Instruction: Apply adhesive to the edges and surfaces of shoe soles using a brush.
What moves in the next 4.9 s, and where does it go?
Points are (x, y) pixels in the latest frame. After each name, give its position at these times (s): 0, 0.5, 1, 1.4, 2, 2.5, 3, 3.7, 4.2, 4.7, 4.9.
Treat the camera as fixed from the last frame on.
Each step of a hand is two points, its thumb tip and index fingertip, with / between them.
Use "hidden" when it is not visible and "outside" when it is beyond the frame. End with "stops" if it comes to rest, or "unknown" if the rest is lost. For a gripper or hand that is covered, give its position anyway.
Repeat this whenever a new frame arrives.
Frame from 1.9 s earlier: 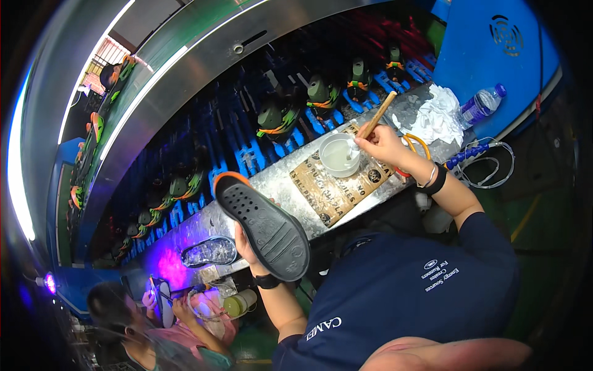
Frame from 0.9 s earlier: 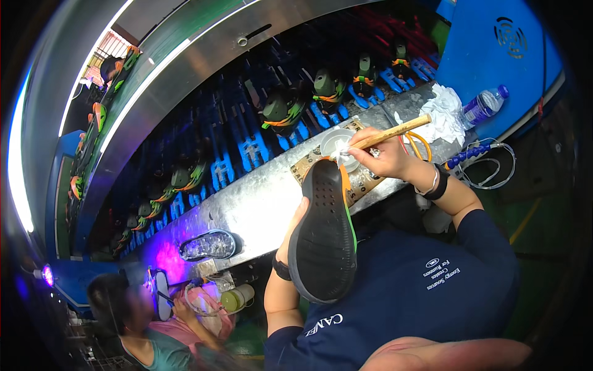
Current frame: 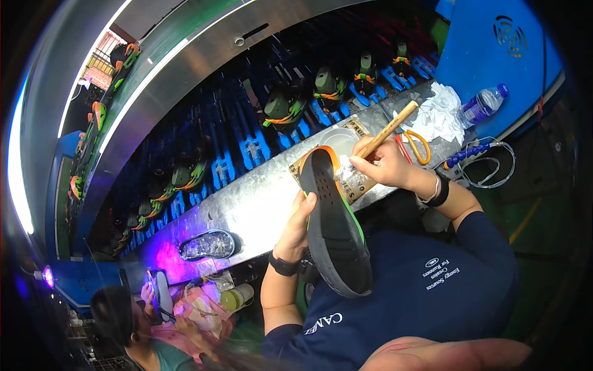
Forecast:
wooden-handled brush: (381, 137) (386, 136) (387, 138) (379, 135) (380, 144) (389, 153) (452, 127) (466, 132) (435, 124) (433, 123) (439, 125)
black sole with orange and green trim: (334, 221) (334, 222) (334, 220) (336, 213) (326, 207) (314, 199) (219, 169) outside stops
left hand: (311, 193)/(328, 184) (312, 194)/(320, 177) (317, 197)/(313, 173) (321, 192)/(312, 165) (311, 184)/(301, 157) (300, 175)/(291, 149) (214, 193)/(178, 154) (205, 43)/(179, 35) (97, 145)/(80, 165) (104, 103)/(100, 106) (111, 104)/(106, 110)
right hand: (354, 162)/(355, 160) (357, 157)/(358, 155) (358, 157)/(358, 154) (346, 153)/(350, 152) (350, 175)/(356, 176) (362, 189)/(367, 188) (422, 138)/(424, 141) (442, 136)/(441, 141) (417, 131)/(418, 133) stops

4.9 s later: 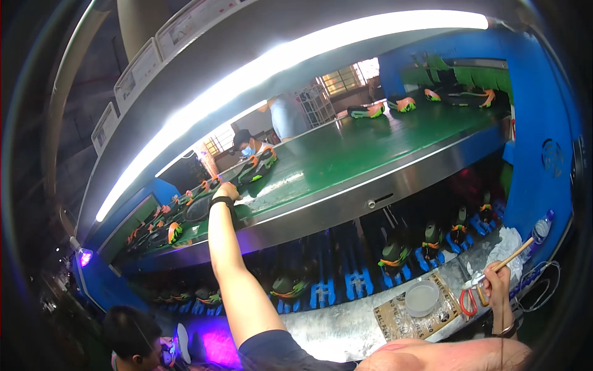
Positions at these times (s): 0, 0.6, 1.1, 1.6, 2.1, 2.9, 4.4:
wooden-handled brush: (502, 263) (491, 267) (492, 264) (455, 268) (452, 272) (453, 279) (462, 272)
black sole with orange and green trim: (202, 206) (238, 207) (243, 263) (332, 336) (340, 324) (370, 293) (380, 293)
left hand: (241, 193)/(233, 195) (219, 207)/(224, 229) (242, 273)/(257, 272) (332, 348)/(346, 327) (329, 336)/(339, 321) (387, 323)/(374, 298) (393, 331)/(387, 301)
right hand: (487, 269)/(489, 271) (477, 274)/(477, 277) (474, 278)/(474, 279) (439, 281)/(440, 281) (436, 287)/(438, 286) (430, 304)/(430, 301) (436, 295)/(437, 294)

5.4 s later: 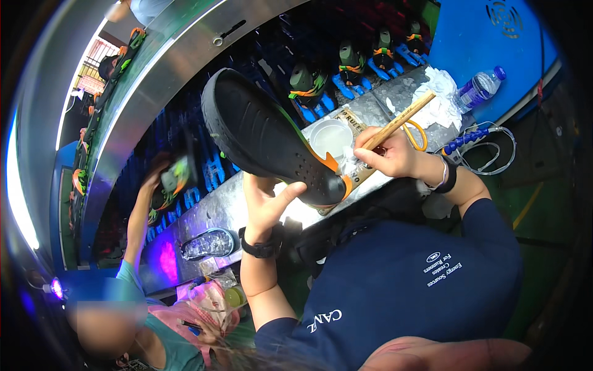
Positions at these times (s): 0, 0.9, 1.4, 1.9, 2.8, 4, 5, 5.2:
wooden-handled brush: (391, 128) (376, 126) (376, 97) (402, 97) (498, 127) (459, 102) (368, 106) (352, 113)
black sole with orange and green trim: (273, 141) (283, 152) (303, 158) (307, 146) outside outside hidden hidden
black sole with orange and green trim: hidden hidden hidden hidden hidden (121, 73) (232, 217) (252, 233)
left hand: (305, 184)/(279, 148) (300, 186)/(276, 146) (317, 196)/(293, 151) (320, 178)/(299, 136) (145, 39)/(149, 37) (99, 84)/(95, 99) (219, 211)/(231, 172) (228, 226)/(249, 198)
right hand: (360, 157)/(359, 156) (338, 149)/(338, 147) (335, 116)/(334, 114) (358, 119)/(358, 116) (476, 116)/(474, 114) (431, 98)/(430, 98) (345, 123)/(348, 123) (336, 130)/(340, 130)

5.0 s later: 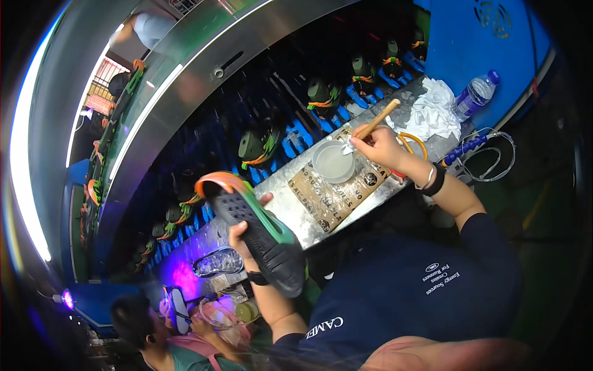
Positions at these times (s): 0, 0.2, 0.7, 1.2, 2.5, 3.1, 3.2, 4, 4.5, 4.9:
wooden-handled brush: (373, 124) (359, 131) (362, 128) (364, 129) (362, 147) (367, 145) (366, 140) (367, 168) (371, 183) (439, 138)
black sole with orange and green trim: (255, 232) (271, 246) (279, 241) (295, 238) (321, 234) (319, 235) (320, 235) (312, 227) (308, 220) (270, 203)
left hand: (242, 227)/(251, 191) (248, 240)/(267, 213) (251, 232)/(275, 210) (279, 217)/(302, 209) (295, 209)/(315, 202) (297, 211)/(303, 190) (297, 212)/(303, 189) (291, 208)/(286, 177) (289, 205)/(276, 173) (232, 217)/(197, 160)
right hand: (353, 141)/(356, 141) (345, 148)/(348, 148) (345, 147)/(347, 147) (345, 151)/(346, 150) (337, 175)/(338, 175) (337, 168)/(339, 169) (334, 161)/(336, 162) (336, 200)/(340, 200) (348, 221)/(351, 219) (408, 154)/(407, 157)

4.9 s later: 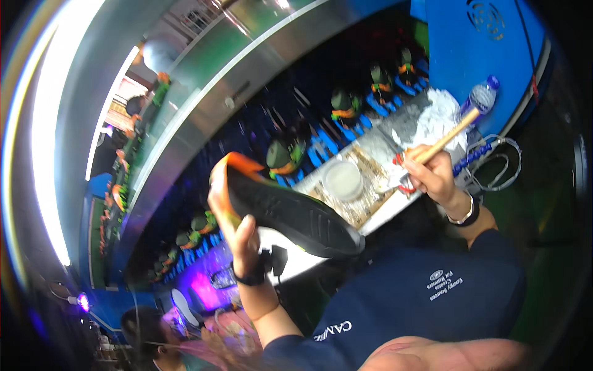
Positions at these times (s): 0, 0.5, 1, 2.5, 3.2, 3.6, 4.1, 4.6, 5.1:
wooden-handled brush: (437, 147) (467, 148) (439, 137) (396, 137) (362, 150) (368, 149) (358, 171) (365, 174) (368, 180)
black sole with orange and green trim: (285, 210) (212, 31) (225, 9) hidden hidden hidden hidden hidden hidden
black sole with orange and green trim: hidden hidden hidden (213, 252) (270, 237) (252, 223) (257, 204) (253, 208) (251, 214)
left hand: (251, 219)/(222, 172) (210, 55)/(188, 60) (139, 166)/(129, 169) (237, 276)/(229, 234) (266, 254)/(282, 228) (267, 244)/(252, 219) (290, 237)/(264, 207) (293, 237)/(275, 217) (293, 239)/(276, 224)
right hand: (410, 164)/(409, 167) (445, 154)/(444, 159) (421, 142)/(422, 146) (372, 157)/(373, 159) (349, 169)/(353, 168) (346, 172)/(348, 170) (332, 205)/(331, 201) (337, 205)/(336, 203) (340, 210)/(341, 208)

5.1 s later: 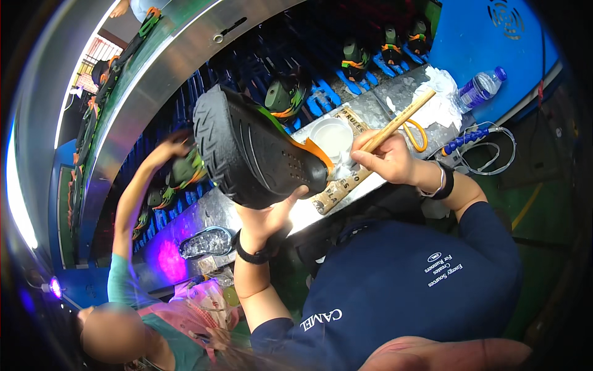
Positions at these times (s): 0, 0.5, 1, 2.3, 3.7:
wooden-handled brush: (389, 129) (392, 122) (386, 127) (379, 95) (517, 142)
black sole with orange and green trim: (258, 150) (258, 140) (269, 137) (302, 143) hidden
left hand: (303, 186)/(285, 166) (295, 184)/(265, 149) (293, 173)/(262, 132) (317, 177)/(292, 137) outside
right hand: (356, 158)/(356, 156) (358, 144)/(355, 141) (351, 150)/(349, 147) (336, 110)/(335, 105) (495, 130)/(491, 128)

